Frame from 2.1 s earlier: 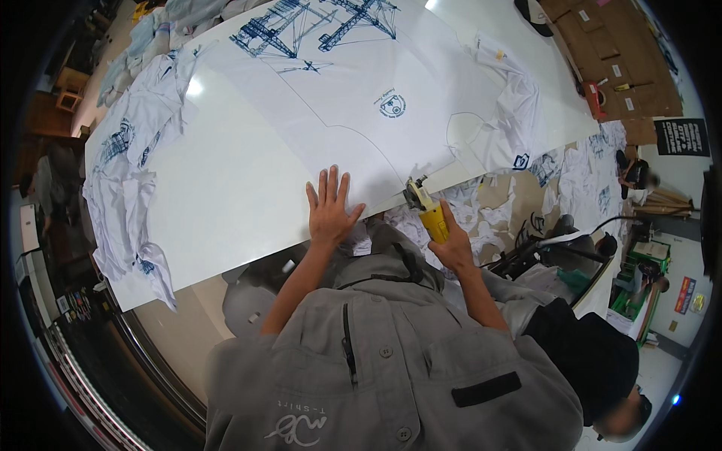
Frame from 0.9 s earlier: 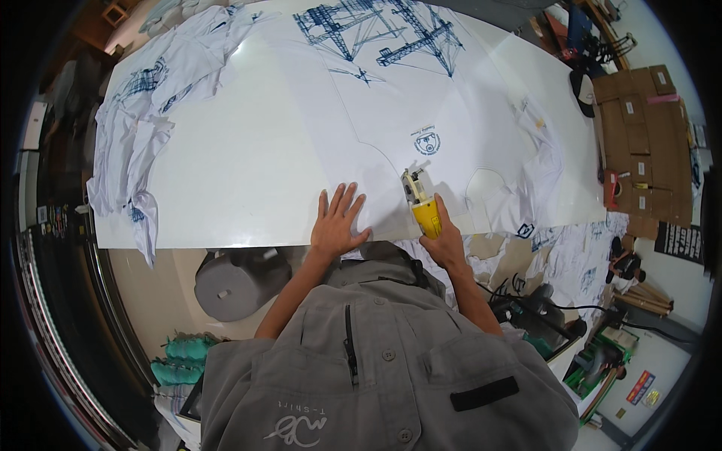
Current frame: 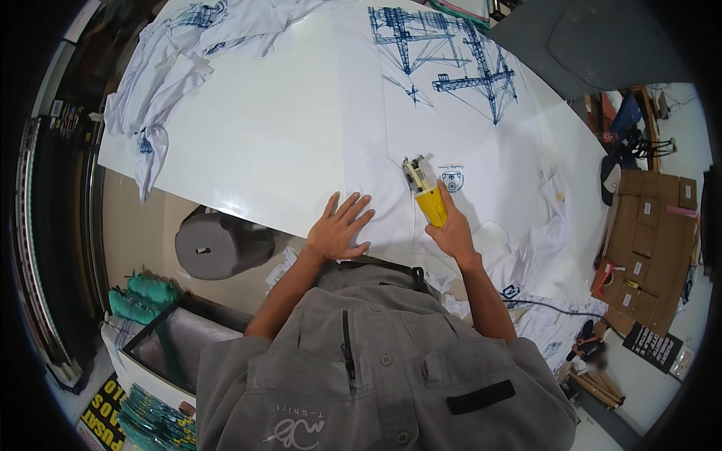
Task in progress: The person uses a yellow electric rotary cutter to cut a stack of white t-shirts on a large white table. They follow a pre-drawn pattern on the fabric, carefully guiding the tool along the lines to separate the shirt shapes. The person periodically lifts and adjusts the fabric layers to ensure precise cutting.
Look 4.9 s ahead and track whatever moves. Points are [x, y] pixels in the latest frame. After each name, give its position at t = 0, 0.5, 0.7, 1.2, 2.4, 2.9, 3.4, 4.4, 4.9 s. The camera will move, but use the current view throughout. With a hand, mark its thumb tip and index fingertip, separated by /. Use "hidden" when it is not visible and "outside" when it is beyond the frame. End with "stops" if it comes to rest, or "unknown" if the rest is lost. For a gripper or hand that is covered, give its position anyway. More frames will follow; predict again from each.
yellow electric rotary cutter: [428, 196] [417, 178] [411, 172] [406, 196] [394, 128] [390, 81] [382, 45] [379, 33] [373, 8]
white shirt panel with blue crane print: [449, 130] [451, 129] [452, 127] [450, 128] [452, 122] [456, 117] [461, 108] [462, 100] [461, 99]
left hand: [367, 244]/[371, 211] [367, 242]/[370, 211] [367, 241]/[371, 208] [355, 203]/[354, 166] [354, 209]/[354, 171] [354, 212]/[356, 173] [355, 217]/[356, 180] stops
right hand: [431, 227]/[442, 181] [431, 208]/[429, 158] [426, 203]/[424, 152] [403, 232]/[428, 192] [395, 174]/[421, 136] [393, 127]/[419, 93] [389, 92]/[414, 60] [388, 79]/[410, 48] [380, 47]/[402, 21]

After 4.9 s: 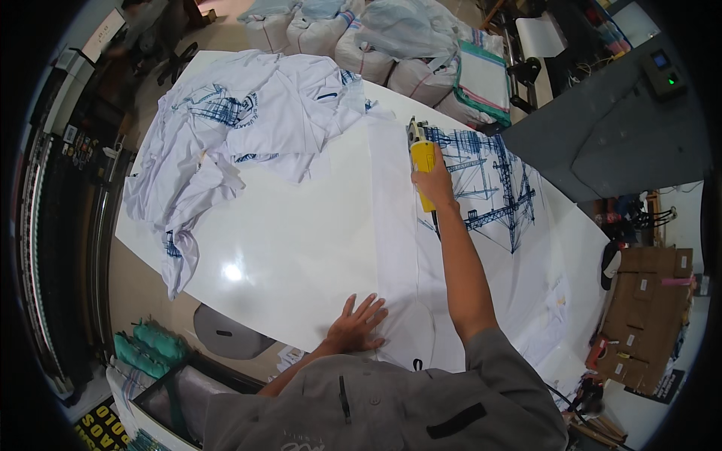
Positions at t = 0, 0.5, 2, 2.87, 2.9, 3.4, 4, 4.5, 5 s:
yellow electric rotary cutter: [422, 157] [442, 197] [564, 345] [573, 349] stops
white shirt panel with blue crane print: [487, 242] [485, 241] [519, 306] [473, 401] [470, 405] hidden hidden hidden hidden
white sleeve fabric with CIVIL ENGINEER print: [546, 325] [546, 325] [546, 325] [546, 325] [546, 325] [531, 337] [537, 366] [514, 400] [541, 280]
left hand: [384, 340]/[384, 312] [385, 340]/[383, 309] [424, 331]/[413, 325] [500, 352]/[500, 343] [501, 349]/[502, 339] [495, 350]/[492, 344] [506, 366]/[503, 368] [519, 257]/[524, 257] [432, 93]/[440, 92]
right hand: [416, 177]/[439, 143] [434, 212]/[453, 181] [561, 345]/[565, 343] [485, 400]/[483, 400] [494, 401]/[493, 401] [483, 393]/[476, 388] [505, 406]/[503, 392] outside [603, 340]/[602, 334]

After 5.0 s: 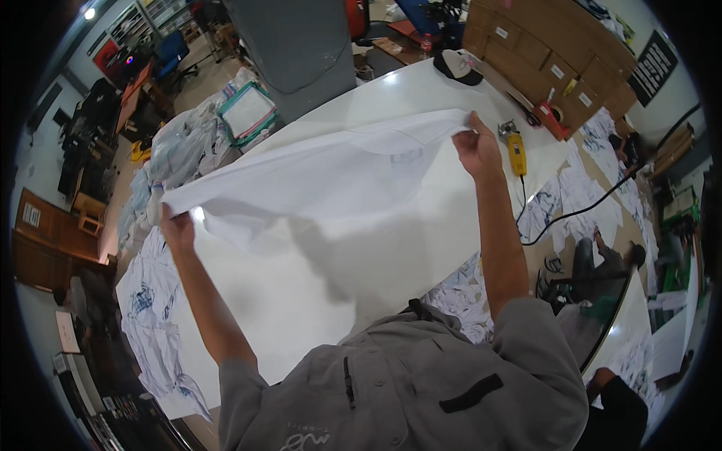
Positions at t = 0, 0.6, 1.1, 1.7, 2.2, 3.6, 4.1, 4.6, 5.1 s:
yellow electric rotary cutter: [516, 150] [516, 150] [516, 150] [516, 150] [516, 150] [510, 156] [481, 224] [459, 242] [455, 236]
white sleeve fabric with CIVIL ENGINEER print: [327, 178] [307, 218] [332, 246] [338, 255] [330, 222] stops
left hand: [163, 203]/[168, 195] [209, 302]/[210, 303] [271, 309]/[255, 297] [228, 275]/[216, 276] [276, 210]/[260, 200] [334, 305]/[306, 302] [412, 257]/[406, 243] [411, 242]/[409, 237] [415, 259]/[409, 245]
right hand: [473, 113]/[466, 112] [412, 203]/[411, 203] [452, 224]/[465, 210] [414, 227]/[422, 209] [385, 168]/[387, 153] [503, 159]/[505, 164] [493, 250]/[497, 225] [478, 262]/[464, 232] [474, 255]/[458, 225]

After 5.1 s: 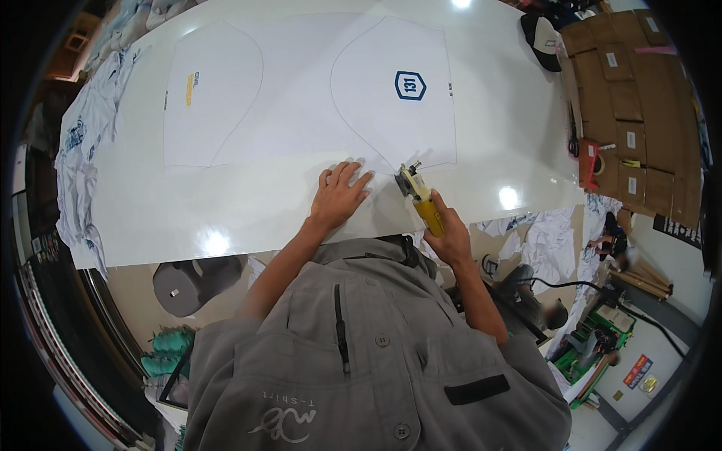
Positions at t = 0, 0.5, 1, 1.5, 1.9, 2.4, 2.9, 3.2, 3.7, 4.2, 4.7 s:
yellow electric rotary cutter: [423, 204] [420, 196] [407, 178] [386, 157] [367, 142] [342, 118] [321, 89] [316, 83] [317, 67] [328, 50] [347, 32]
white sleeve fabric with CIVIL ENGINEER print: [305, 96] [301, 93] [299, 91] [300, 86] [301, 83] [301, 85] [288, 89] [279, 90] [270, 91] [263, 91] [258, 93]
left hand: [367, 193]/[369, 174] [357, 191]/[356, 172] [293, 176]/[280, 155] [295, 175]/[284, 154] [295, 176]/[284, 154] [277, 172]/[266, 152] [204, 159]/[200, 139] [204, 159]/[202, 140] [208, 163]/[204, 144] [209, 166]/[204, 147] [211, 171]/[206, 151]
right hand: [430, 230]/[435, 191] [429, 222]/[433, 181] [424, 206]/[423, 163] [407, 184]/[403, 138] [387, 171]/[387, 123] [364, 150]/[375, 103] [348, 128]/[373, 83] [342, 120]/[375, 80] [338, 98]/[379, 68] [342, 79]/[391, 60] [361, 59]/[407, 44]

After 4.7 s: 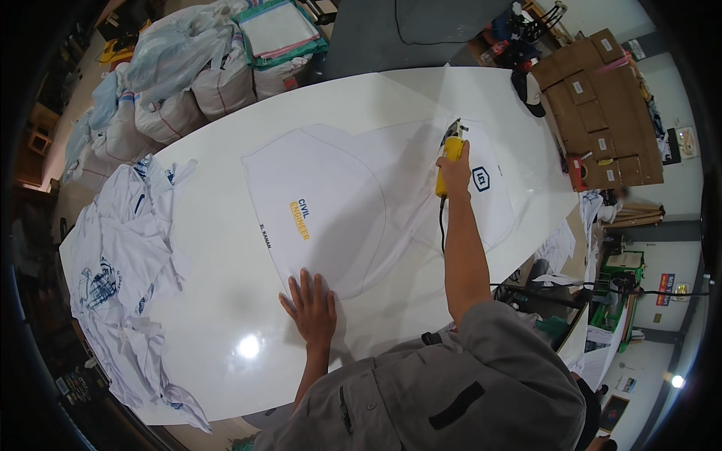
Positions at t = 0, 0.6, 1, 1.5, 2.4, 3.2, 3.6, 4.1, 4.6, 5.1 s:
yellow electric rotary cutter: [451, 151] [458, 129] [490, 181] [480, 277] [410, 342] [406, 321] [406, 300] [410, 274] [404, 247] [394, 220]
white sleeve fabric with CIVIL ENGINEER print: [344, 205] [339, 209] [333, 207] [323, 207] [332, 255] [328, 257] [326, 257] [326, 259] [325, 262] [324, 265]
left hand: [329, 295]/[316, 277] [334, 294]/[321, 275] [425, 269]/[421, 248] [312, 275]/[288, 251] [358, 339]/[335, 308] [360, 340]/[336, 309] [361, 341]/[336, 309] [361, 343]/[336, 309] [359, 344]/[335, 312] [352, 342]/[335, 314]
right hand: [439, 162]/[468, 142] [449, 136]/[473, 118] [485, 191]/[500, 169] [477, 300]/[494, 264] [411, 364]/[424, 334] [403, 344]/[422, 313] [404, 323]/[422, 290] [410, 299]/[424, 261] [412, 271]/[414, 231] [413, 242]/[399, 202]

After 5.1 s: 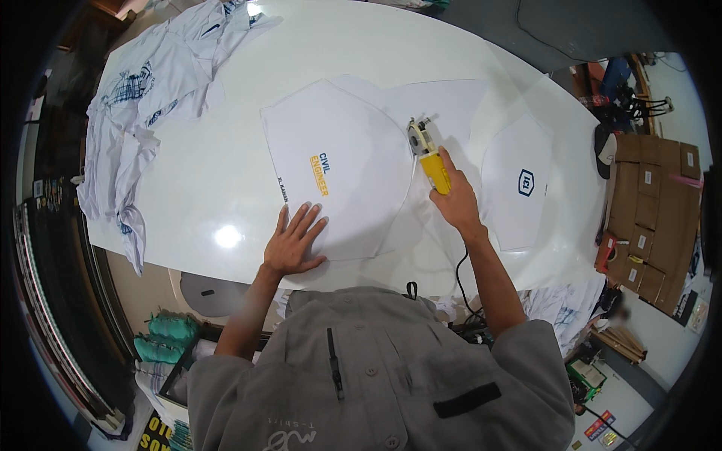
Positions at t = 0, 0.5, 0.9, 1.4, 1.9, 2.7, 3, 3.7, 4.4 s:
yellow electric rotary cutter: [431, 161] [433, 182] [434, 169] [427, 142] [407, 114] [358, 81] [392, 80] [497, 257] [365, 291]
white sleeve fabric with CIVIL ENGINEER print: [342, 169] [342, 170] [342, 171] [342, 172] [343, 173] [345, 171] [339, 171] [339, 173] [293, 183]
right hand: [436, 193]/[445, 148] [437, 210]/[447, 168] [437, 197]/[445, 154] [439, 168]/[434, 124] [428, 135]/[408, 94] [380, 101]/[362, 60] [384, 89]/[403, 56] [484, 272]/[521, 238] [356, 316]/[379, 291]

